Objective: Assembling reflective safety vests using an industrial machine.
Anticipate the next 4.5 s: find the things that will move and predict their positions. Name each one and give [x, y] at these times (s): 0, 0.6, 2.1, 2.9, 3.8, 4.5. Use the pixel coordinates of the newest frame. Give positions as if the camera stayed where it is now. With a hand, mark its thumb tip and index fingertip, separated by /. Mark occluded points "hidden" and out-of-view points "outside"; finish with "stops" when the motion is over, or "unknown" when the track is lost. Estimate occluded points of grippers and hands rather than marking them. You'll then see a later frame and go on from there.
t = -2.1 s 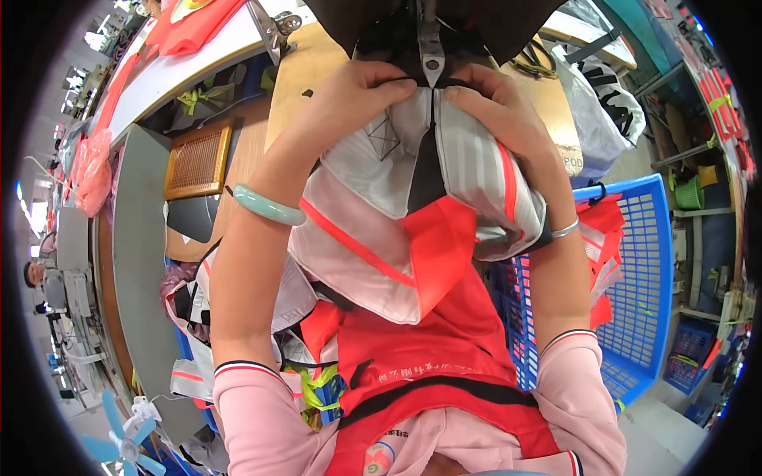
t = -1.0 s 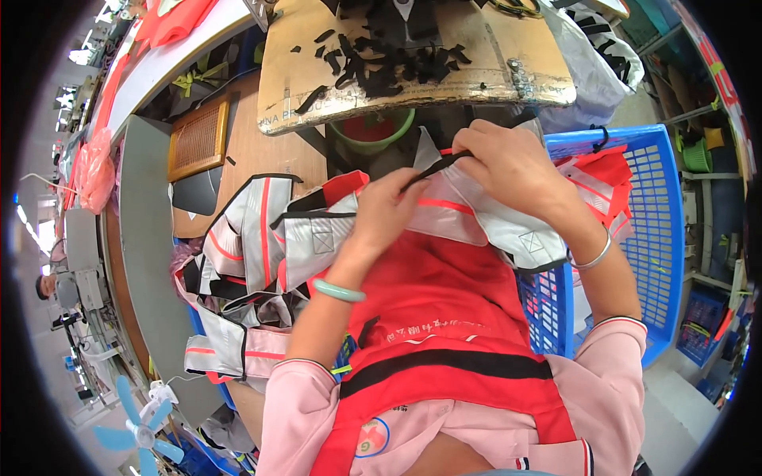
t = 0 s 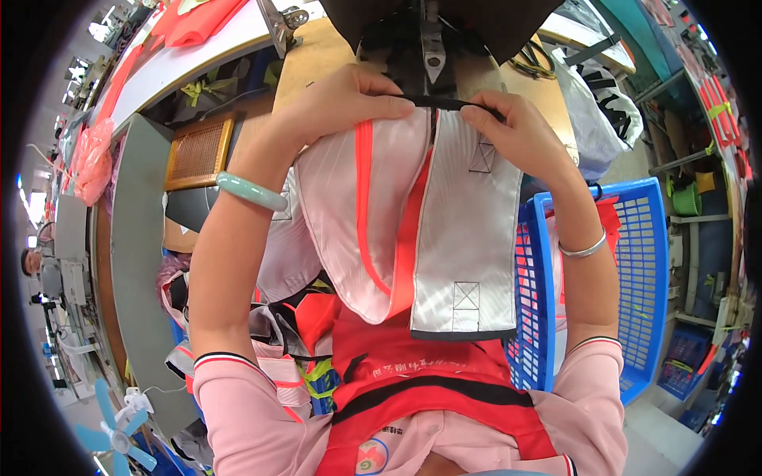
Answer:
red and silver safety vest: [411, 214] [417, 205] [411, 275] [325, 285] [505, 289] [494, 211]
red and silver safety vest: [280, 357] [280, 357] [252, 373] [219, 388] [377, 367] [374, 257]
left hand: [405, 110]/[397, 109] [407, 93]/[397, 89] [276, 328]/[262, 317] [97, 321]/[88, 295] [445, 313]/[443, 294] [410, 129]/[403, 126]
right hand: [468, 116]/[470, 116] [467, 94]/[469, 94] [530, 308]/[535, 305] [602, 343]/[607, 337] [520, 279]/[530, 268] [470, 136]/[468, 135]

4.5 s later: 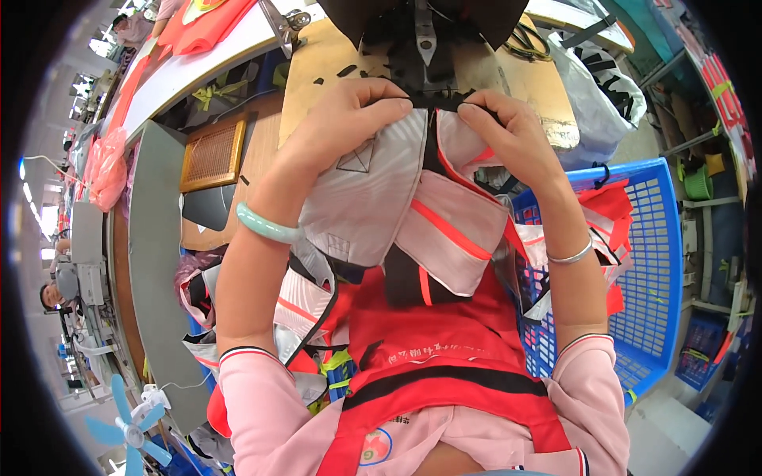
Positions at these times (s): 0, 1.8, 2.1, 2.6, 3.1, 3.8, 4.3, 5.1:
red and silver safety vest: [500, 190] hidden [609, 242] stops
red and silver safety vest: [375, 214] [407, 226] [403, 191] [396, 172] [402, 166] [406, 158] [459, 179] [420, 240]
left hand: [409, 108]/[404, 109] [420, 161]/[414, 145] [425, 122]/[422, 109] [425, 105]/[422, 96] [418, 82]/[408, 79] [412, 67]/[409, 66] [455, 154]/[449, 144] [419, 184]/[425, 165]

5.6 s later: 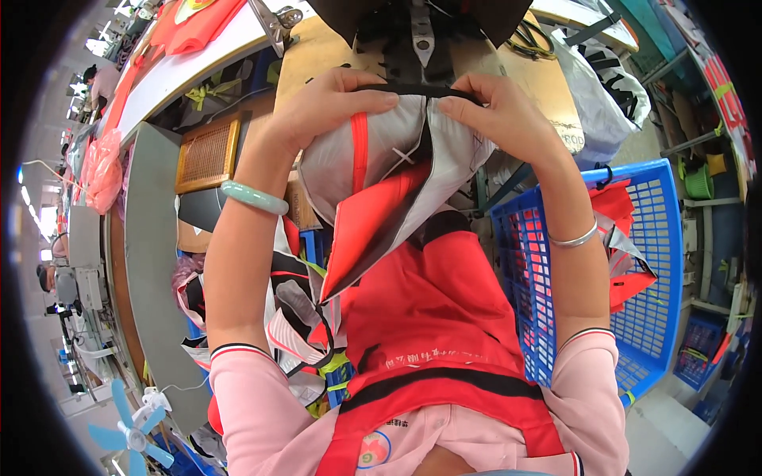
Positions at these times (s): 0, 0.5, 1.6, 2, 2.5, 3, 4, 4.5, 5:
red and silver safety vest: [393, 173] [385, 165] [424, 260] [434, 262] [391, 246] [401, 181] [404, 184] [433, 268] [423, 296]
left hand: [390, 100]/[392, 99] [390, 79]/[391, 74] [505, 200]/[495, 175] [449, 256]/[450, 198] [415, 159]/[410, 151] [400, 86]/[397, 93] [397, 87]/[395, 84] [427, 206]/[439, 187] [413, 260]/[429, 239]
right hand: [444, 105]/[455, 105] [440, 83]/[448, 83] [447, 237]/[441, 218] [478, 231]/[482, 228] [461, 172]/[468, 155] [440, 102]/[447, 99] [468, 91]/[471, 89] [459, 207]/[465, 191] [461, 271]/[439, 236]

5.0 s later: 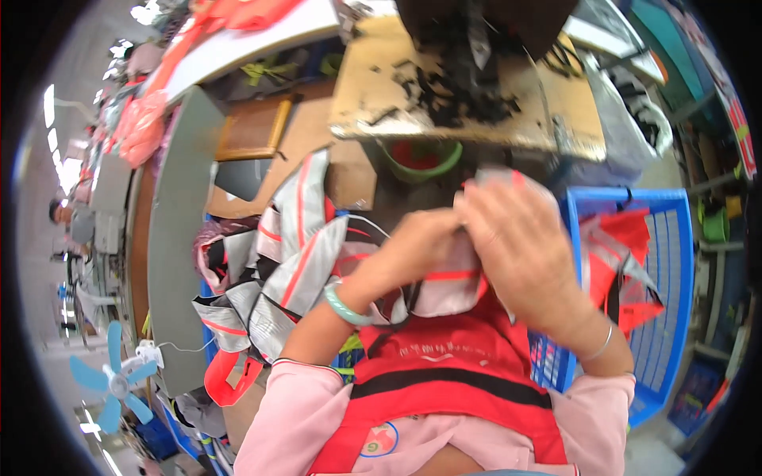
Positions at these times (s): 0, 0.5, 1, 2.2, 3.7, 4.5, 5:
red and silver safety vest: [458, 262] [486, 285] [459, 234] [461, 183] [529, 233] [412, 254] [478, 345]
red and silver safety vest: hidden hidden hidden [340, 258] [340, 258] [273, 297] [365, 339]
left hand: [450, 235]/[467, 219] [461, 260]/[468, 242] [436, 182]/[431, 169] [447, 85]/[442, 86] [502, 221]/[501, 216] [324, 236]/[315, 210] [436, 344]/[427, 319]
right hand: [497, 234]/[484, 197] [521, 236]/[512, 229] [494, 186]/[489, 178] [503, 89]/[499, 84] [471, 259]/[466, 249] [430, 235]/[437, 229] [470, 332]/[477, 322]

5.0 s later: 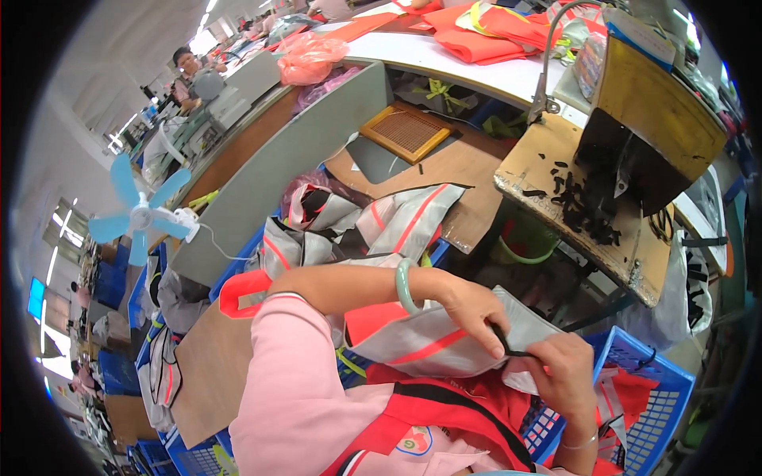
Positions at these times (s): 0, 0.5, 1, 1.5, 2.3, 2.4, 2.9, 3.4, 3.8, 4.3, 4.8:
red and silver safety vest: [524, 375] [590, 307] [595, 274] [597, 269] [602, 269] [604, 268] [621, 347] [624, 404] stops
red and silver safety vest: [429, 333] [515, 272] [528, 247] [536, 241] [539, 234] [531, 236] [474, 291] [506, 313] [492, 319] [469, 329] [499, 296]
left hand: [494, 360]/[488, 344] [578, 250]/[580, 242] [589, 204]/[586, 200] [592, 196]/[586, 190] [594, 182]/[588, 178] [586, 186]/[580, 181] [568, 286]/[564, 282] [584, 311]/[582, 307] [563, 319]/[559, 320] [391, 325]/[384, 307] [461, 236]/[443, 215]
right hand: [523, 362]/[534, 355] [617, 270]/[617, 265] [617, 220]/[615, 223] [617, 212]/[615, 214] [630, 211]/[630, 211] [636, 226]/[635, 228] unknown

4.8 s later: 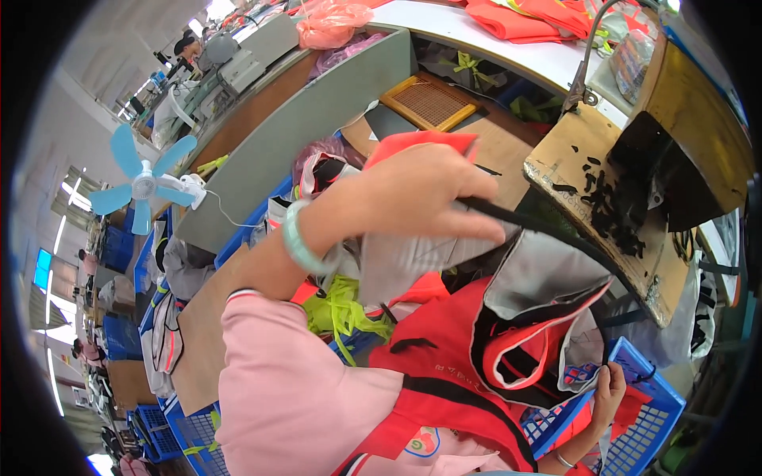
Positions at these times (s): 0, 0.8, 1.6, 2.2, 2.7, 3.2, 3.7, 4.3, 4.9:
red and silver safety vest: [512, 297] [520, 316] [569, 256] [573, 245] [547, 269] [567, 311] [586, 286] [581, 266] [552, 280]
left hand: [483, 238]/[465, 209] [593, 291]/[601, 286] [618, 215]/[617, 208] [621, 206]/[619, 195] [605, 249]/[598, 239] [585, 283]/[593, 266] [617, 223]/[609, 218] [611, 194]/[607, 188] [603, 249]/[600, 238]
right hand: [603, 369]/[602, 367] [608, 313]/[618, 304] [638, 229]/[635, 231] [640, 218]/[639, 215] [600, 319]/[602, 303] [604, 293]/[611, 285] [650, 252]/[647, 254] [646, 224]/[643, 225] [593, 315]/[600, 293]

